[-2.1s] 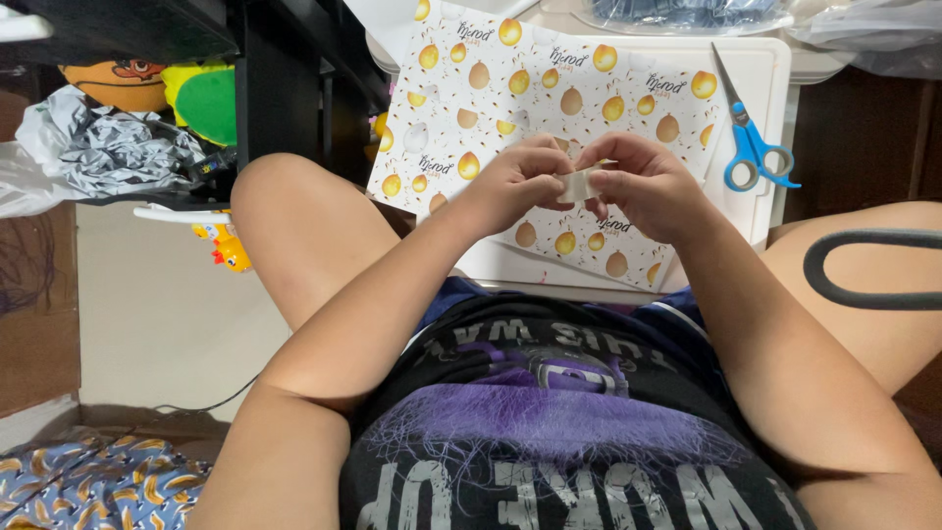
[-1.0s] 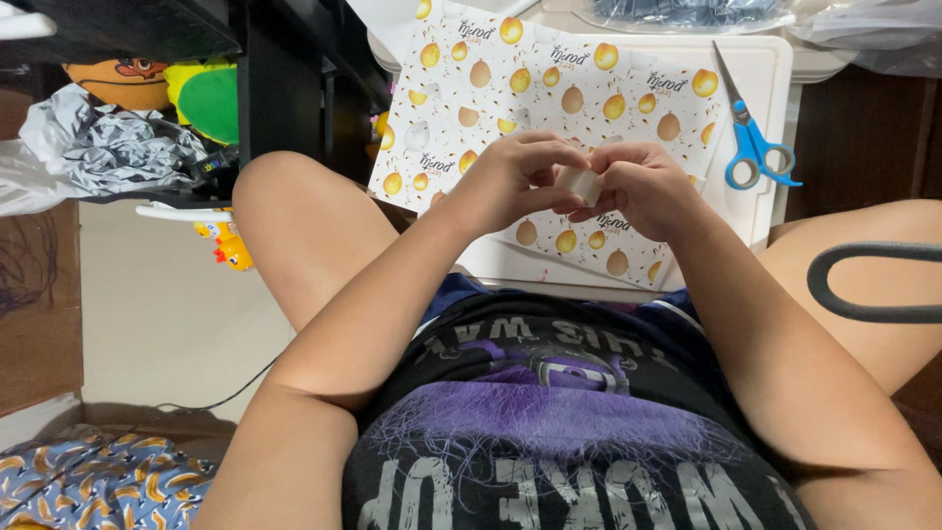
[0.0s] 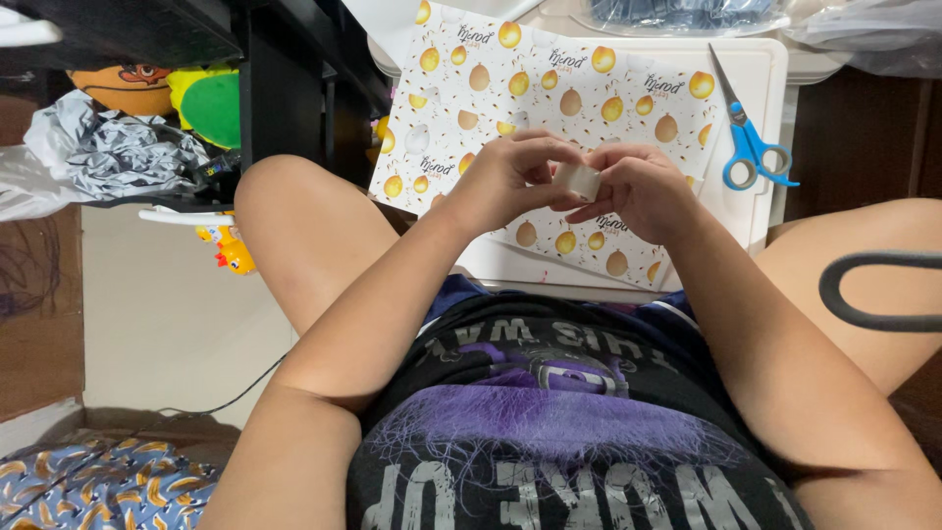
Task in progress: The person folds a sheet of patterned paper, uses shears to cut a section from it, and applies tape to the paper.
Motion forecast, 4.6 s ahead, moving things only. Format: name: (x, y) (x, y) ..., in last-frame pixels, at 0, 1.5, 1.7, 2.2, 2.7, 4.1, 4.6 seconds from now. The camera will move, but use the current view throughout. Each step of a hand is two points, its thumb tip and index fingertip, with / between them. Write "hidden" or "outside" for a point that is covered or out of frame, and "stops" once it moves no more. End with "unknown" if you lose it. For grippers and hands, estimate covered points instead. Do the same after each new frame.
roll of clear tape: (578, 181) (572, 176) (572, 175) (570, 171) (569, 170) (570, 157) (573, 150)
left hand: (572, 198)/(578, 164) (567, 195)/(577, 162) (564, 193)/(575, 161) (568, 190)/(572, 161) (567, 190)/(571, 158) (557, 159)/(564, 134) (557, 149)/(559, 130)
right hand: (610, 172)/(583, 174) (585, 176)/(571, 172) (584, 174)/(568, 169) (585, 180)/(568, 171) (584, 181)/(567, 171) (594, 177)/(574, 161) (572, 169)/(571, 159)

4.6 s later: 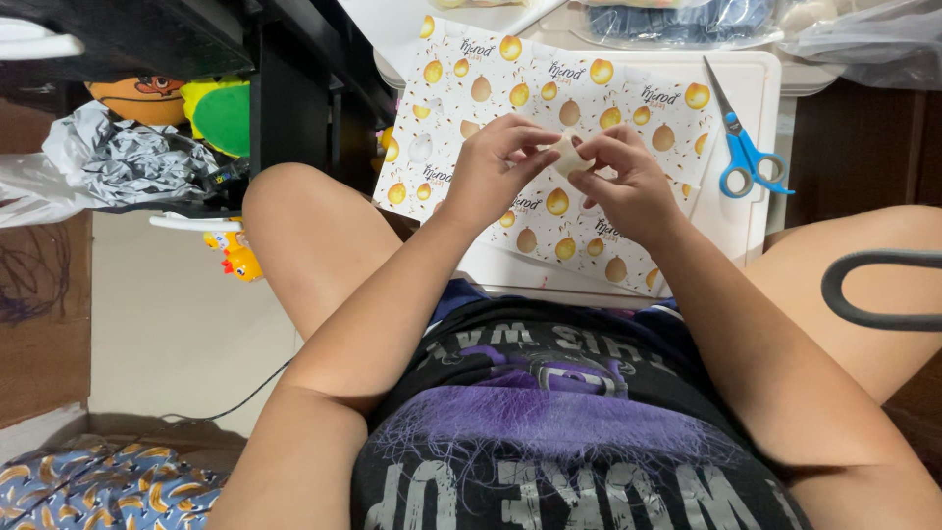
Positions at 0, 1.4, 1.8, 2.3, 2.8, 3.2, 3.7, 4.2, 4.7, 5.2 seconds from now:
left hand: (555, 155)/(557, 136) (551, 161)/(556, 153) (549, 161)/(550, 155) (545, 153)/(545, 148) (549, 162)/(550, 155) (549, 172)/(540, 163) (535, 167)/(537, 151) (558, 161)/(560, 152) (551, 168)/(547, 155) (535, 151)/(535, 138)
right hand: (570, 174)/(569, 165) (571, 193)/(575, 174) (573, 192)/(570, 165) (578, 180)/(580, 161) (572, 190)/(570, 163) (565, 197)/(569, 171) (579, 181)/(580, 166) (581, 185)/(581, 167) (575, 192)/(577, 171) (586, 178)/(584, 164)

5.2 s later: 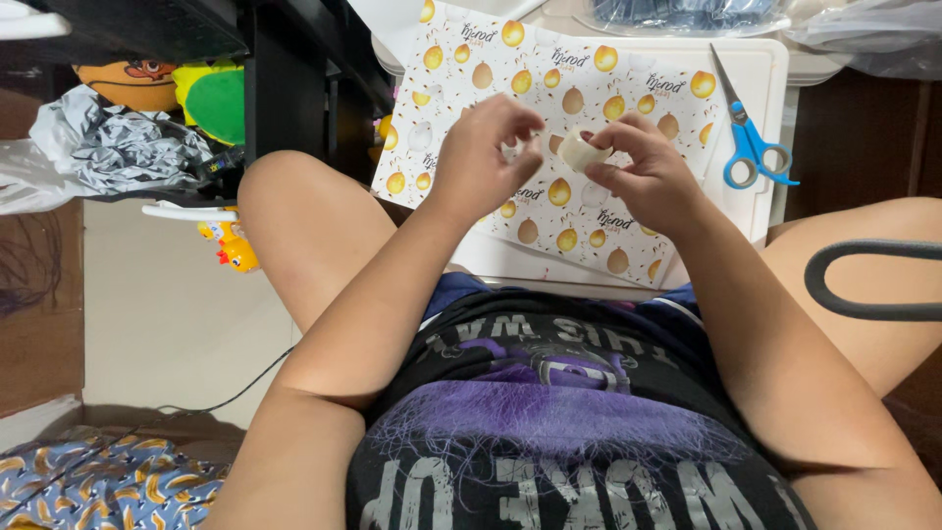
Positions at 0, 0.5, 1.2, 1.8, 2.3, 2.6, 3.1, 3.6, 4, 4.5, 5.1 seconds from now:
roll of clear tape: (583, 149) (584, 148) (592, 145) (587, 149) (588, 147) (591, 146) (590, 147) (589, 148) (591, 151) (594, 155) (607, 158)
left hand: (536, 142)/(537, 128) (562, 146)/(561, 139) (557, 138)/(557, 138) (561, 144)/(559, 142) (556, 133)/(551, 135) (555, 131)/(549, 130) (563, 145)/(550, 142) (564, 154)/(552, 144) (563, 151)/(553, 145) (553, 157)/(551, 154) (548, 154)/(543, 135)
right hand: (588, 169)/(586, 155) (584, 166)/(587, 156) (591, 157)/(598, 147) (580, 166)/(590, 158) (585, 163)/(594, 151) (588, 157)/(595, 150) (581, 161)/(592, 153) (581, 163)/(591, 150) (585, 167)/(593, 151) (578, 172)/(593, 149) (580, 175)/(609, 163)

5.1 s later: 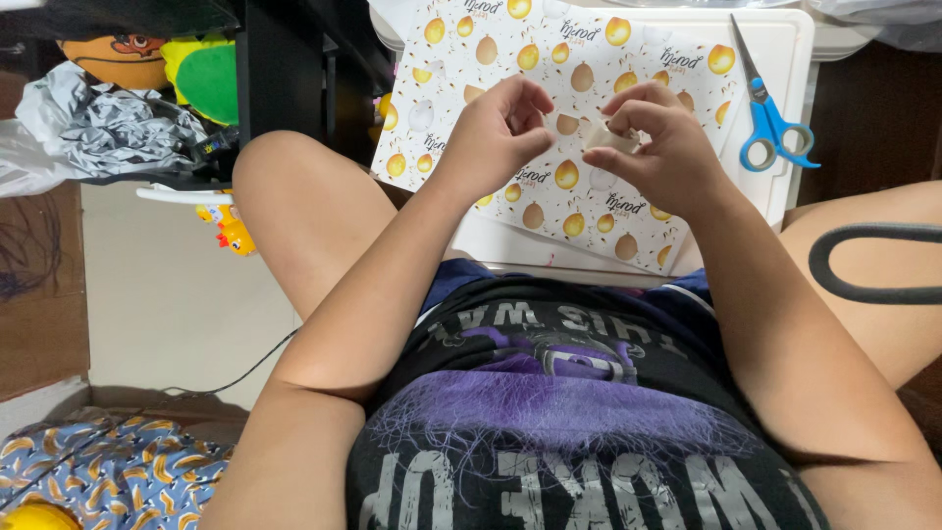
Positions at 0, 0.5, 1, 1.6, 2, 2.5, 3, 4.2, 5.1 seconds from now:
roll of clear tape: (612, 141) (610, 116) (599, 122) (586, 141) (622, 122) (616, 122) hidden (641, 132) (628, 156)
left hand: (550, 138)/(546, 118) (537, 108)/(516, 119) (540, 102)/(551, 90) (552, 116)/(547, 113) (542, 115)/(535, 115) (564, 118)/(529, 121) (547, 107)/(524, 111) (582, 136)/(583, 118) (592, 171)/(584, 159)
right hand: (584, 159)/(614, 146) (609, 144)/(619, 124) (605, 156)/(607, 131) (592, 161)/(591, 152) (592, 128)/(616, 136) (599, 128)/(606, 140) (599, 109)/(607, 135) (666, 111)/(648, 138) (650, 140)/(629, 162)

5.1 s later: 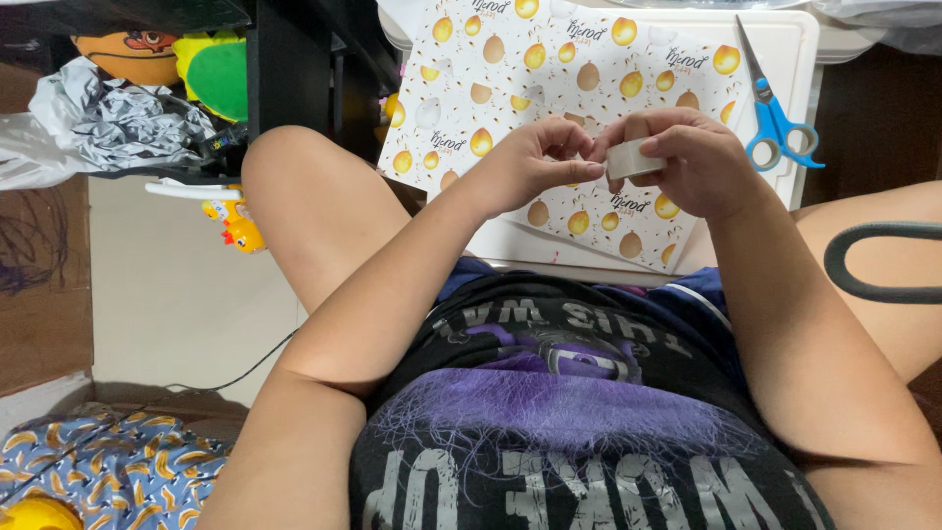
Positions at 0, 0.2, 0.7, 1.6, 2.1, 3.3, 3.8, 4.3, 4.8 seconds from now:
roll of clear tape: (634, 159) (643, 155) (642, 155) (626, 130) (635, 126) (608, 125) stops
blue-handled scissors: (767, 105) (767, 105) (767, 105) (767, 105) (767, 105) (767, 105) (757, 104) (782, 64) (648, 141)
left hand: (598, 173)/(589, 162) (597, 165)/(590, 162) (595, 155)/(596, 159) (563, 124)/(544, 142) (547, 119)/(519, 134) (565, 170)/(578, 129) (562, 169)/(565, 136) (556, 165)/(563, 118) (560, 168)/(571, 85)
right hand: (657, 143)/(635, 165) (669, 133)/(652, 167) (674, 126)/(662, 166) (627, 127)/(633, 132) (605, 128)/(631, 130) (619, 138)/(642, 106) (755, 158)/(783, 148) (801, 120)/(825, 104) (684, 141)/(688, 106)

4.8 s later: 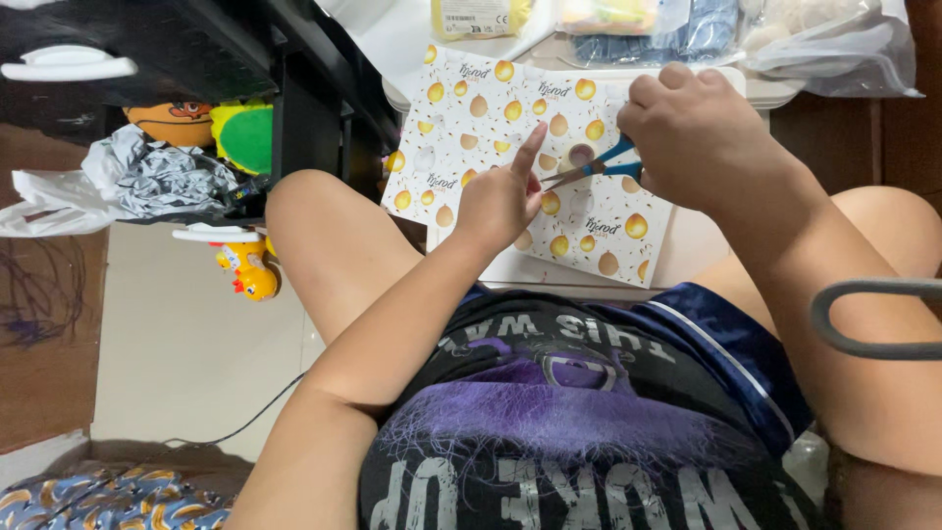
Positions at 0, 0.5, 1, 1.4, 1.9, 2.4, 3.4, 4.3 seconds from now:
roll of clear tape: (580, 158) (580, 158) (580, 158) (580, 158) (580, 158) (580, 158) (580, 158) (552, 149)
blue-handled scissors: (601, 166) (589, 162) (597, 160) (600, 161) (608, 167) (613, 179) (615, 180) (629, 163)
balloon-patterned paper sheet: (533, 159) (533, 159) (533, 159) (533, 159) (533, 159) (533, 159) (533, 159) (547, 146)
left hand: (537, 197)/(541, 123) (540, 197)/(546, 125) (535, 193)/(520, 130) (533, 192)/(523, 140) (523, 185)/(523, 154) (520, 181)/(521, 152) (542, 197)/(529, 147) (522, 183)/(523, 132)
right hand: (641, 167)/(640, 136) (623, 142)/(616, 126) (642, 141)/(638, 135) (649, 140)/(640, 134) (655, 161)/(648, 142) (658, 194)/(651, 150) (656, 212)/(659, 155) (658, 210)/(676, 151)

